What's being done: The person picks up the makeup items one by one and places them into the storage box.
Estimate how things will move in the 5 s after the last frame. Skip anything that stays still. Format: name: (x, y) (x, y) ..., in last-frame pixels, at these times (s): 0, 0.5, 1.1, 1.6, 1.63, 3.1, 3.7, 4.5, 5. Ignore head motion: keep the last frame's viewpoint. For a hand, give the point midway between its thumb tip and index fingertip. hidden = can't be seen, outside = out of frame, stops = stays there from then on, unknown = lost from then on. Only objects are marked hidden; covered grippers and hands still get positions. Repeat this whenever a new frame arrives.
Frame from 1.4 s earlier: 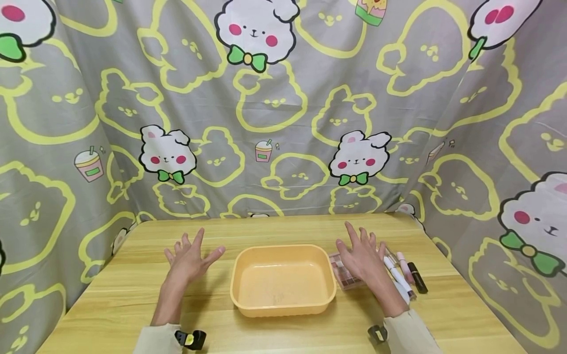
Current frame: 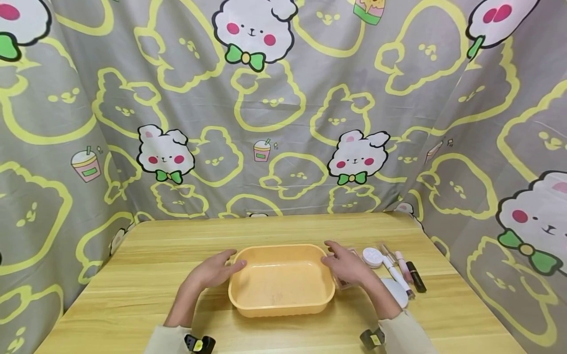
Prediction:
right hand: (324, 250) (323, 257) (323, 259) (323, 259) (323, 259) (324, 257) (341, 244) (343, 261) (342, 271)

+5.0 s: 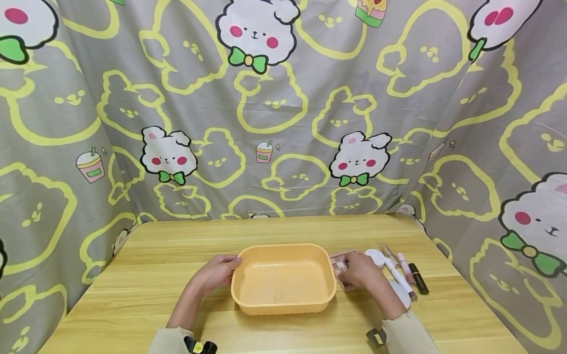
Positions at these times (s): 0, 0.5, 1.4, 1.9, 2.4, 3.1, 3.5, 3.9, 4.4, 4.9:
right hand: (344, 272) (343, 279) (349, 272) (349, 280) (351, 278) (354, 268) (357, 264) (361, 262) (360, 258) (360, 252)

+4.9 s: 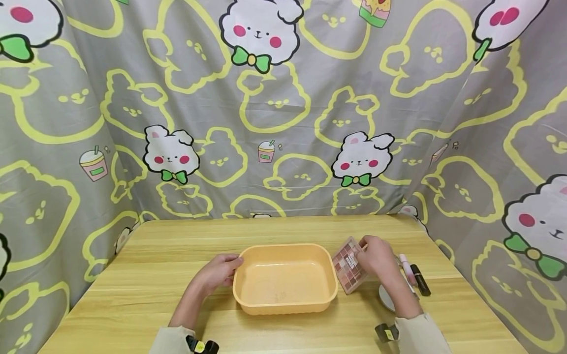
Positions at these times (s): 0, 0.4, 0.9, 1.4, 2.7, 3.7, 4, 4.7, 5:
pink eyeshadow palette: (351, 265) (351, 263) (352, 261) (354, 259) (354, 245) (340, 244) (330, 249) (312, 259) (305, 264)
right hand: (362, 253) (361, 249) (363, 245) (363, 242) (370, 230) (353, 232) (343, 235) (322, 247) (315, 252)

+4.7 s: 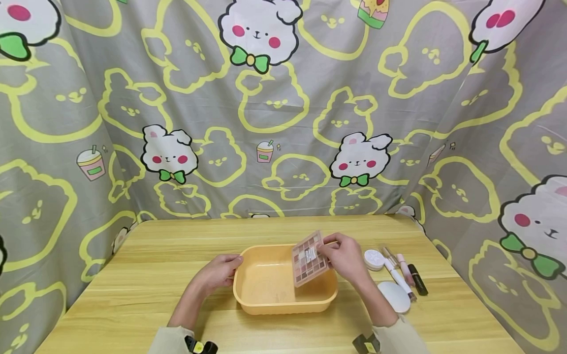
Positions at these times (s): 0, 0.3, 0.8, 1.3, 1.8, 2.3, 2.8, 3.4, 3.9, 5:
pink eyeshadow palette: (310, 259) (304, 264) (298, 270) (295, 273) (291, 274) (288, 275) (283, 275) (275, 275) (270, 276) (265, 281)
right hand: (321, 246) (314, 251) (307, 257) (303, 261) (300, 260) (297, 261) (294, 262) (287, 263) (284, 269) (280, 275)

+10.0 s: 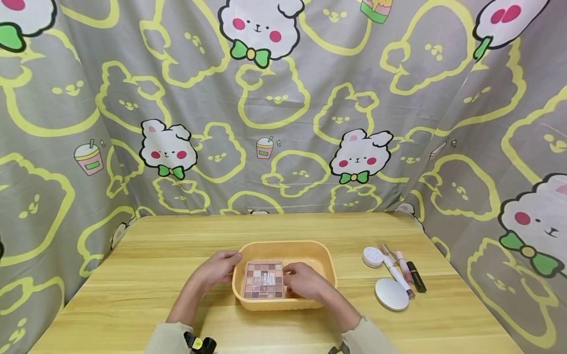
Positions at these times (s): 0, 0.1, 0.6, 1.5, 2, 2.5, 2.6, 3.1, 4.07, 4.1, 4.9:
right hand: (281, 280) (281, 280) (287, 272) (304, 253) (310, 247) (316, 243) (317, 242) (327, 238) (347, 233) (347, 233) (363, 239)

